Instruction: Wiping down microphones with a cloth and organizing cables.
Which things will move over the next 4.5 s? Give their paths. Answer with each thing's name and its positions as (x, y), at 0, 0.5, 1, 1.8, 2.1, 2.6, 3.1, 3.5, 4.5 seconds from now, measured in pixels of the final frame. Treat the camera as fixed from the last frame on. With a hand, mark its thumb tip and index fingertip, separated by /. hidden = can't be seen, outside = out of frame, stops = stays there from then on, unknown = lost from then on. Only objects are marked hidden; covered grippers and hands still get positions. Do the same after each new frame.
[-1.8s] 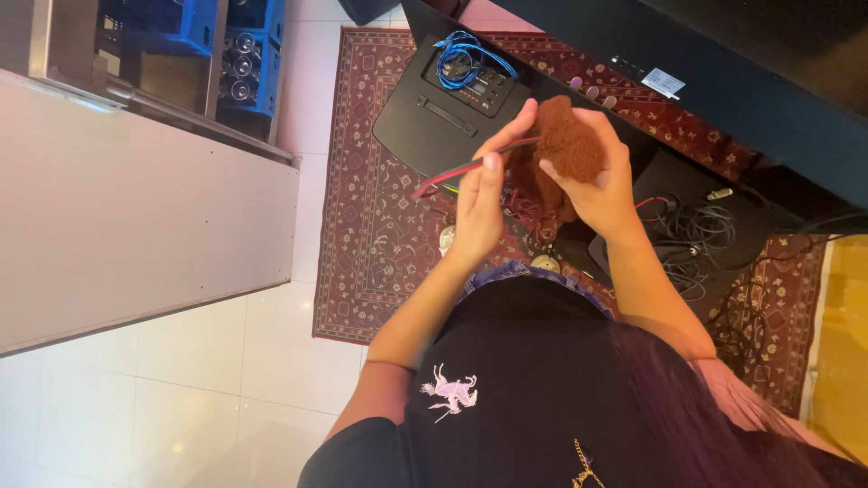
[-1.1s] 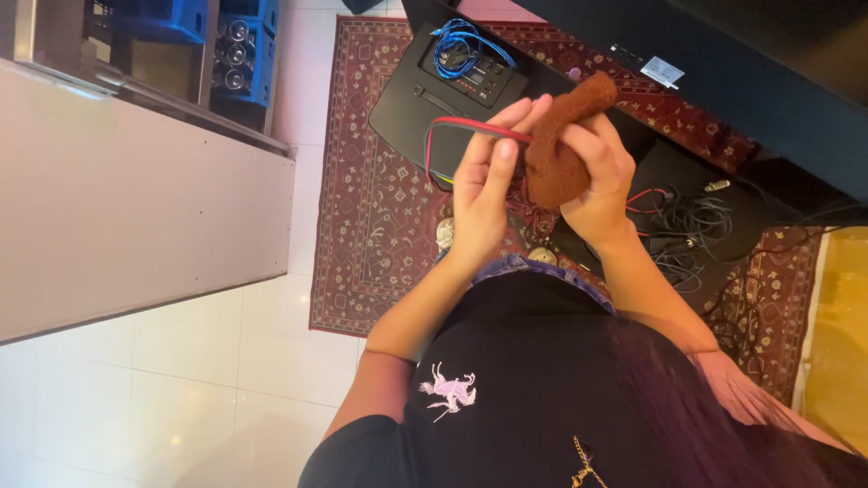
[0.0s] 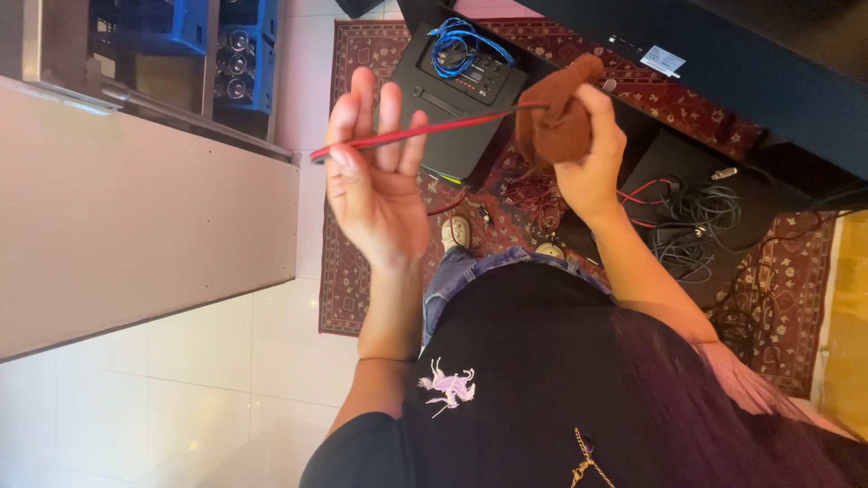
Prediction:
brown cloth: (555, 122) (547, 142) (548, 147) (541, 162) (560, 160) (573, 153) (553, 171) (550, 191) (555, 184)
red and black cable: (427, 129) (477, 138) (436, 142) (439, 134) (403, 146) (486, 157) (471, 148) (426, 163) (480, 172)
left hand: (335, 152)/(348, 99) (486, 139)/(523, 96) (343, 148)/(393, 109) (401, 123)/(442, 91) (259, 161)/(284, 84) (533, 179)/(520, 121) (488, 146)/(524, 115) (345, 156)/(380, 113) (515, 176)/(544, 126)
right hand: (550, 132)/(568, 91) (519, 155)/(559, 107) (537, 164)/(554, 124) (523, 186)/(543, 127) (542, 181)/(551, 134) (553, 169)/(586, 122) (540, 183)/(556, 138) (548, 208)/(543, 162) (539, 198)/(548, 152)

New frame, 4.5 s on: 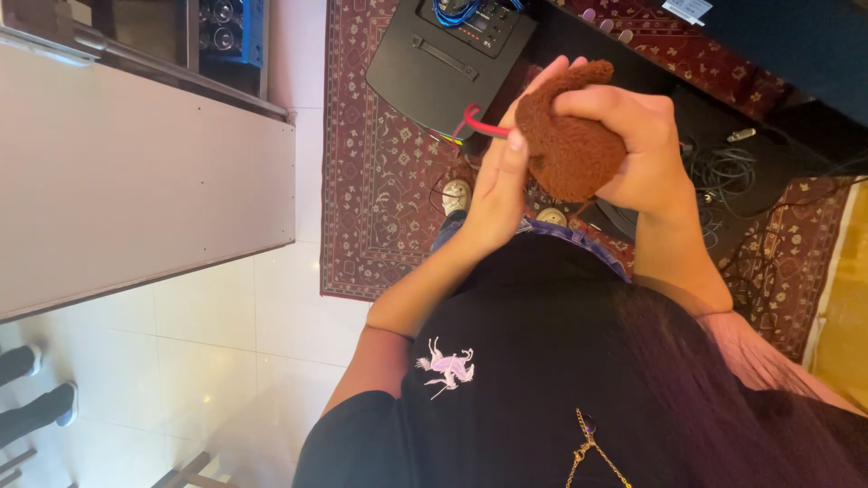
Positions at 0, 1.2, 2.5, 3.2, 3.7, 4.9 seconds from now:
brown cloth: (567, 142) (602, 140) (580, 149) (571, 136) (565, 139) (562, 126)
red and black cable: (486, 129) (399, 154) (424, 141) (461, 109) (433, 109) (478, 129)
left hand: (524, 132)/(559, 75) (212, 147)/(225, 76) (287, 107)/(344, 48) (519, 100)/(562, 85) (479, 87)/(548, 57) (508, 99)/(557, 59)
right hand: (549, 158)/(561, 106) (599, 166)/(594, 111) (573, 174)/(571, 123) (562, 160)/(571, 104) (553, 164)/(562, 112) (554, 151)/(555, 93)

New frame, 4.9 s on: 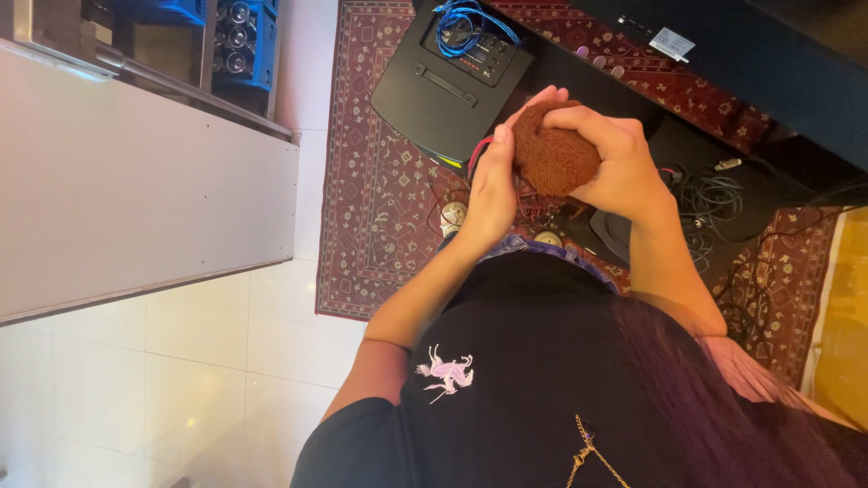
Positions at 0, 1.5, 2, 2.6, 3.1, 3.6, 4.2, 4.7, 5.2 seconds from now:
brown cloth: (555, 152) (536, 140) (559, 140) (535, 139) (524, 164) (567, 145) (517, 167) (508, 169) (541, 155)
red and black cable: (477, 152) (464, 117) (422, 123) (440, 152) (424, 133) (382, 128) (449, 129) (406, 149) (383, 151)
left hand: (505, 125)/(550, 92) (482, 103)/(529, 84) (323, 95)/(353, 45) (478, 123)/(508, 81) (374, 104)/(440, 89) (192, 157)/(223, 106) (466, 124)/(505, 98) (347, 121)/(396, 110) (265, 131)/(325, 81)
right hand: (548, 175)/(548, 122) (529, 170)/(536, 112) (558, 166)/(555, 111) (538, 162)/(530, 108) (515, 189)/(511, 132) (566, 169)/(561, 118) (526, 189)/(511, 136) (514, 194)/(502, 143) (532, 177)/(535, 126)

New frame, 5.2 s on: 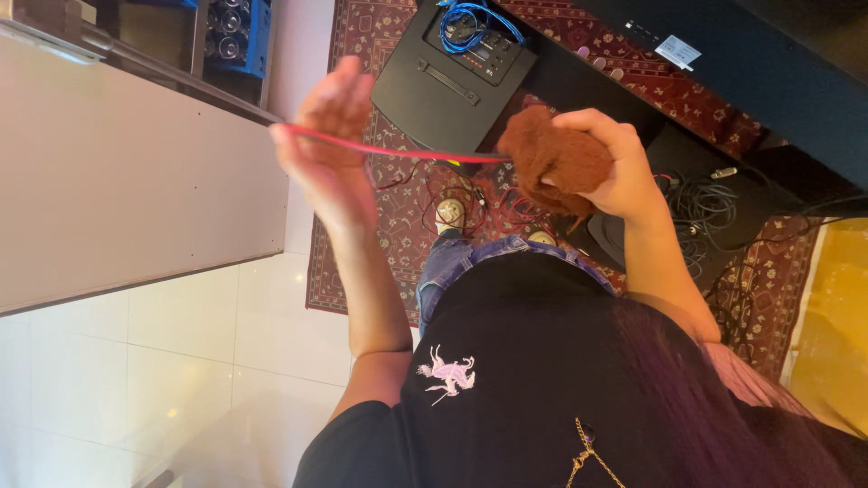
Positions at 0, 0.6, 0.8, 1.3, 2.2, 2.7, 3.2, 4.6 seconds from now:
brown cloth: (553, 160) (552, 159) (543, 167) (544, 169) (537, 168) (556, 141) (544, 151) (526, 126)
red and black cable: (393, 152) (449, 157) (436, 148) (392, 154) (428, 141) (433, 132) (437, 117) (437, 140)
left hand: (272, 128)/(336, 77) (488, 135)/(540, 108) (475, 130)/(534, 118) (269, 135)/(330, 116) (460, 123)/(535, 105) (453, 111)/(528, 84) (460, 110)/(541, 88) (459, 117)/(489, 85)
right hand: (543, 183)/(549, 131) (531, 179)/(552, 130) (525, 193)/(540, 142) (537, 197)/(545, 140) (526, 193)/(532, 133) (539, 164)/(554, 106) (562, 142)/(526, 113) (519, 154)/(544, 89)

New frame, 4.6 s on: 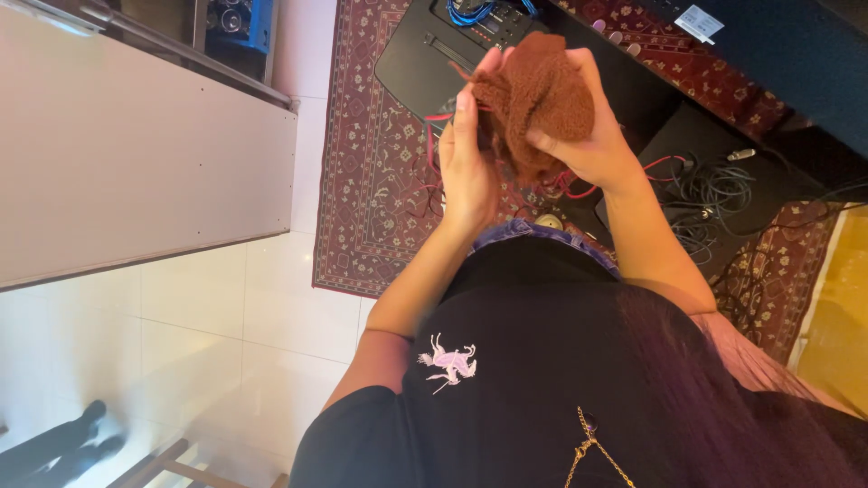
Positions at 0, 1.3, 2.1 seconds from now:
brown cloth: (536, 104) (563, 100) (657, 64)
red and black cable: (442, 119) (457, 88) (529, 33)
left hand: (465, 95)/(498, 60) (475, 80)/(519, 58) (527, 117)/(533, 68)
right hand: (527, 134)/(555, 65) (565, 130)/(584, 46) (671, 65)/(634, 41)

